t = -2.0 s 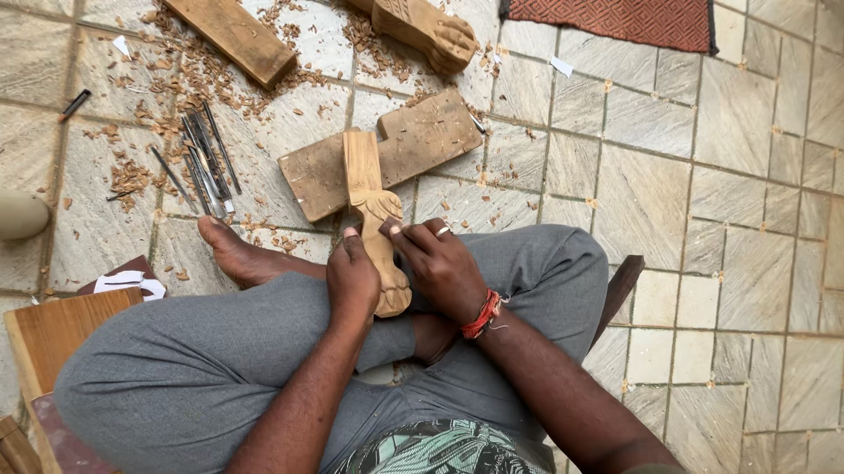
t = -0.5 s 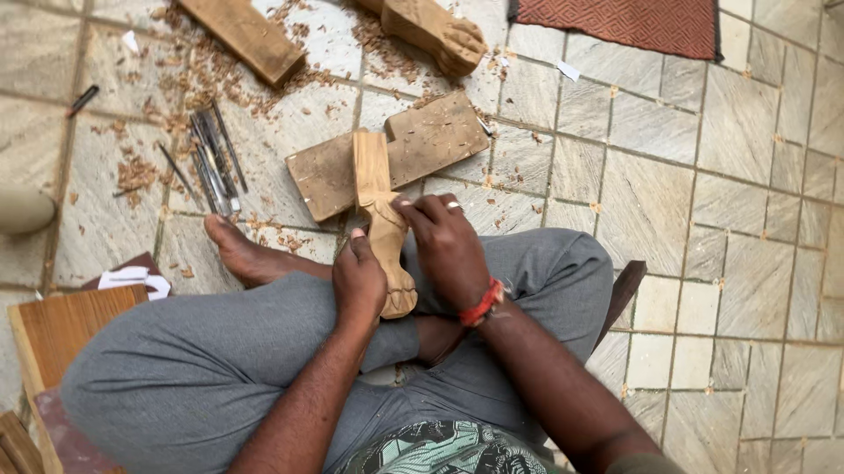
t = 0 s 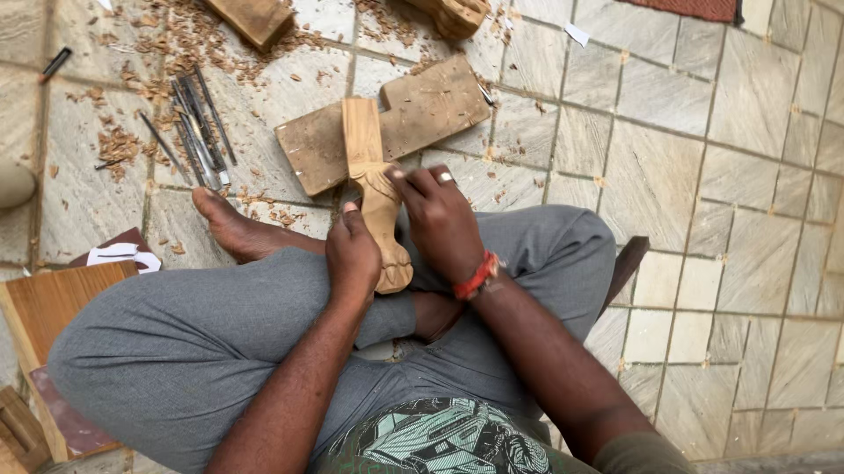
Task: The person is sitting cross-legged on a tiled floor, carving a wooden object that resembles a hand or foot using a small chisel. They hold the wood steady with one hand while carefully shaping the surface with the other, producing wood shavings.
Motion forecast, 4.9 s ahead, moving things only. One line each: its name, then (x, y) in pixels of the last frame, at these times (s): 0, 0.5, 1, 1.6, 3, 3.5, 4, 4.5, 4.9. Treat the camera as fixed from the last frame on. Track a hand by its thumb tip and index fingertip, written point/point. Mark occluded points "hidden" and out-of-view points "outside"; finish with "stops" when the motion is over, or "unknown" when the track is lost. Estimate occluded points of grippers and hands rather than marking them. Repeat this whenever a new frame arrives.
carved wooden paw leg: (374, 195) (366, 201) (370, 184) (352, 159) (389, 132) (388, 129) (389, 128) stops
small folded sandpaper strip: (392, 172) (444, 132) (494, 93) (523, 99) (397, 140) (399, 133) (399, 131) (398, 125) (392, 124)
left hand: (350, 208)/(365, 209) (343, 209)/(366, 227) (312, 142)/(324, 83) (310, 172)/(298, 131) (398, 167)/(353, 123) stops
right hand: (414, 202)/(392, 171) (383, 179)/(370, 168) (506, 113)/(496, 99) (529, 104)/(520, 97) (402, 135)/(410, 148) (401, 134)/(410, 144) (397, 131)/(409, 142) (394, 126)/(408, 133) (389, 124)/(405, 128)

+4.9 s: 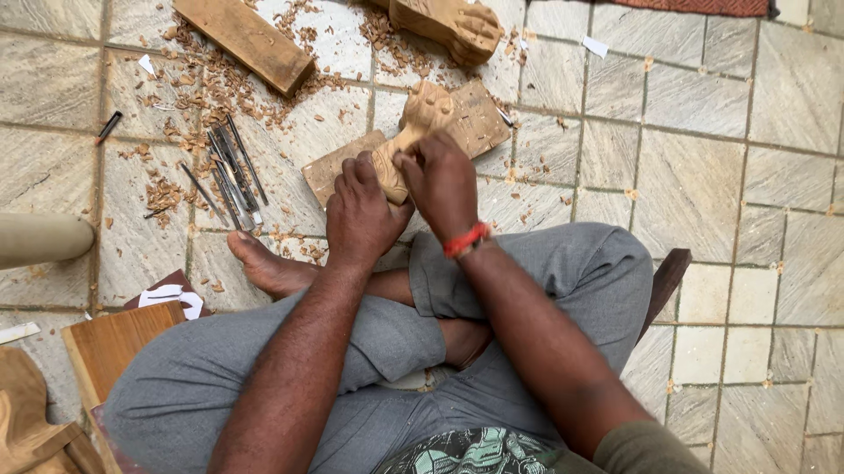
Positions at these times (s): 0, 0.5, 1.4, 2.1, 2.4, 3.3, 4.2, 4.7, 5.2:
carved wooden paw leg: (400, 154) (401, 161) (402, 163) (402, 162) (402, 162) (343, 208) (344, 184) stops
small folded sandpaper strip: (400, 158) (404, 161) (415, 166) hidden hidden (393, 178) (395, 133) (394, 168) (400, 147)
left hand: (409, 200)/(365, 154) (408, 204)/(367, 162) (410, 207)/(366, 164) (412, 201)/(367, 161) (411, 206)/(367, 163) (343, 248)/(305, 173) (304, 172)/(300, 177) (298, 171)/(298, 174) (297, 191)/(304, 176)
right hand: (397, 158)/(412, 160) (402, 158)/(415, 163) (415, 159)/(428, 167) (409, 146)/(416, 145) (409, 140)/(413, 136) (396, 186)/(398, 167) (395, 142)/(398, 138) (398, 169)/(398, 161) (404, 153)/(405, 155)

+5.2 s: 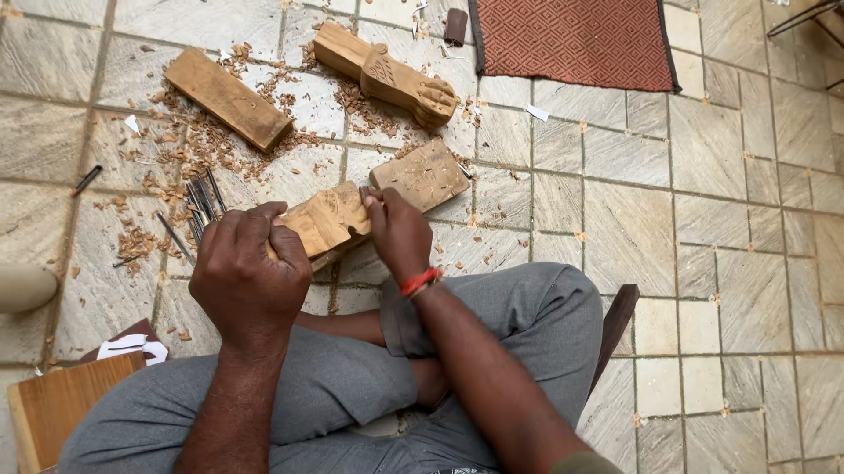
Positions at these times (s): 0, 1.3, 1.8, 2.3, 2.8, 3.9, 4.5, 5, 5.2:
carved wooden paw leg: (311, 225) (307, 223) (309, 218) (309, 224) (315, 223) (294, 214) (304, 223) (319, 213) (334, 213)
small folded sandpaper strip: (367, 195) (372, 202) (374, 208) (379, 204) (368, 213) (379, 193) (368, 177) (393, 203) (380, 248)
flat notched wooden board: (393, 192) (393, 192) (393, 192) (393, 192) (393, 192) (393, 192) (386, 202) (392, 246) (392, 246)
left hand: (266, 227)/(274, 214) (253, 221)/(263, 205) (254, 222)/(266, 209) (248, 227)/(263, 210) (257, 223)/(268, 205) (253, 195)/(141, 185) (217, 158)/(195, 188) (271, 141)/(250, 161) (316, 174)/(260, 185)
right hand: (370, 200)/(371, 203) (376, 206)/(372, 206) (384, 217)/(382, 217) (383, 199)/(378, 209) (376, 215)/(378, 211) (381, 194)/(382, 189) (379, 176)/(382, 168) (399, 213)/(394, 202) (386, 252)/(383, 244)

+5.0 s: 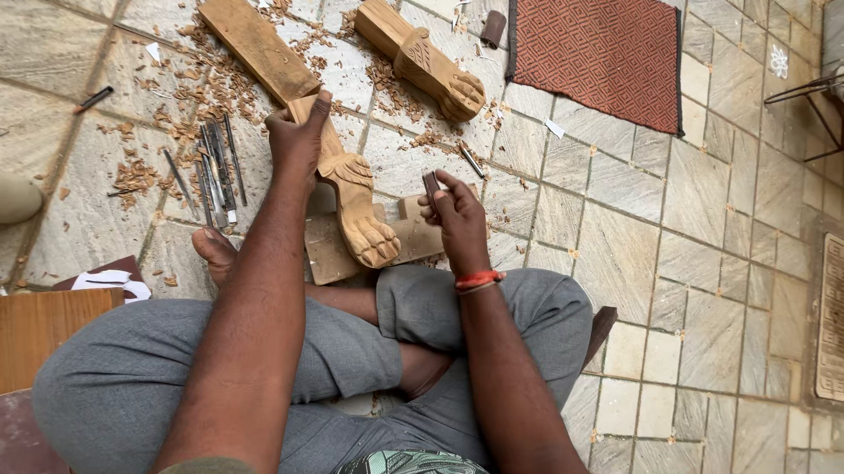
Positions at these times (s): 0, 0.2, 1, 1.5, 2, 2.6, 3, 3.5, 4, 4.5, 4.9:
carved wooden paw leg: (346, 180) (357, 185) (356, 196) (362, 190) stops
small folded sandpaper strip: (431, 186) (412, 225) (351, 206) (379, 226) (439, 205) (425, 240) (424, 232) (420, 236) (436, 220) (447, 220) (457, 226)
left hand: (328, 95)/(295, 112) (357, 141)/(295, 139) (356, 136)/(346, 145) (354, 134)/(346, 147) (359, 216)/(365, 203) (412, 222)/(410, 214) (428, 223)/(414, 200) (429, 254)/(424, 189) (434, 240)/(421, 215) (438, 234)/(431, 211) (174, 251)/(162, 216)
right hand: (436, 196)/(432, 185) (418, 229)/(415, 222) (361, 206)/(366, 207) (391, 227)/(398, 222) (441, 196)/(441, 193) (431, 230)/(423, 226) (434, 226)/(422, 225) (433, 229)/(424, 222) (447, 219)/(443, 205) (445, 221)/(441, 204) (452, 218)/(458, 208)

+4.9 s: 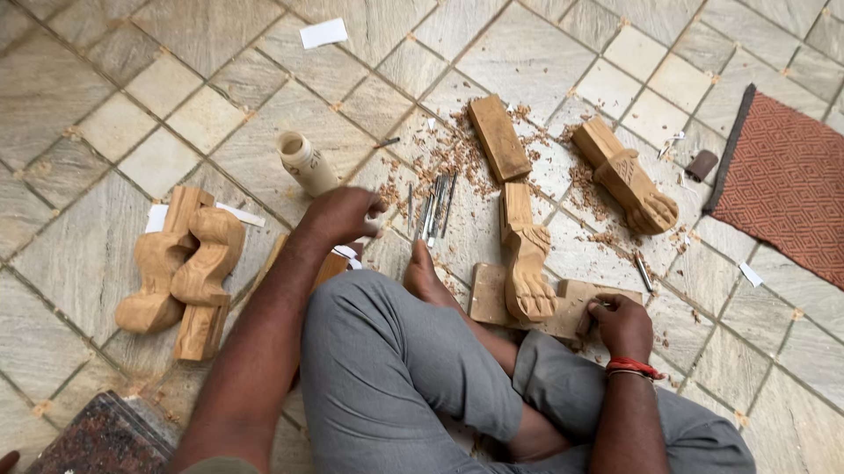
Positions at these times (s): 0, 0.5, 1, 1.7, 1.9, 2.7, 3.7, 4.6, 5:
dark brown sandpaper sheet: (353, 250) hidden hidden (415, 211) (507, 255) (559, 301) (564, 297) (547, 274) (540, 265)
white paper stencil: (346, 254) (346, 254) (346, 254) (434, 239) (435, 251) stops
left hand: (380, 236)/(382, 211) (356, 260)/(358, 251) (354, 274)/(350, 256) (418, 172)/(405, 177) (512, 225)/(493, 229) (565, 298)/(561, 279) (560, 282)/(551, 282) (558, 240)/(540, 226) (557, 243)/(536, 229)
right hand: (592, 305)/(601, 299) (605, 291)/(618, 288) (607, 293)/(617, 290) (607, 284)/(606, 276) (525, 312)/(560, 266) (573, 307)/(564, 292) (576, 303)/(562, 289) (546, 275)/(546, 271) (540, 269)/(541, 272)

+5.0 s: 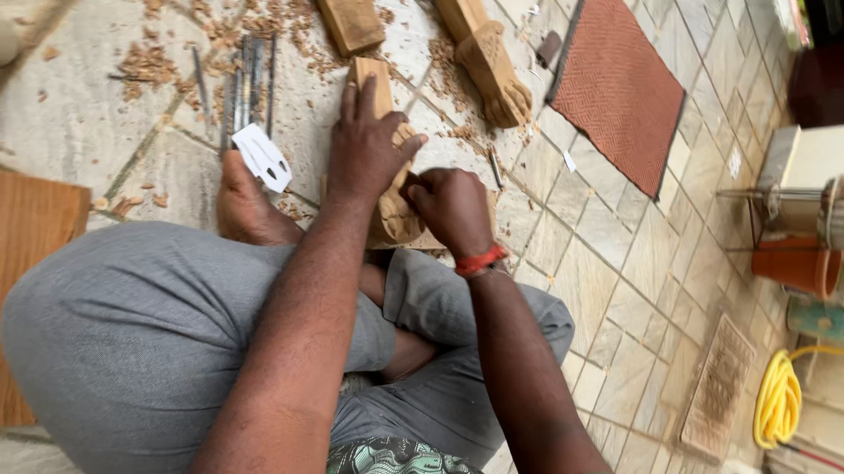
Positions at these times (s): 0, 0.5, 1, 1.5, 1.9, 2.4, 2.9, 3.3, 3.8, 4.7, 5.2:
carved wooden paw leg: (388, 155) (376, 156) (370, 160) (372, 159) (369, 154) (368, 156) (364, 159) (364, 153) stops
dark brown sandpaper sheet: (411, 186) (419, 207) (416, 210) (423, 245) (429, 242) (426, 244) (423, 234) (422, 237) (424, 228) (423, 213) (444, 224)
left hand: (424, 147)/(395, 125) (417, 146)/(387, 125) (415, 148)/(385, 127) (413, 145)/(382, 125) (407, 151)/(372, 121) (401, 148)/(371, 117) (400, 158)/(370, 128) (401, 147)/(373, 115) (401, 155)/(373, 123) (400, 154)/(371, 122) (396, 149)/(372, 119)
right hand: (412, 192)/(412, 193) (417, 208)/(422, 200) (417, 221)/(425, 213) (424, 248)/(433, 241) (428, 243)/(436, 242) (426, 243)/(433, 245) (421, 241)/(430, 243) (422, 238)/(429, 237) (426, 237)/(435, 240) (427, 226)/(435, 225) (439, 231)/(451, 227)

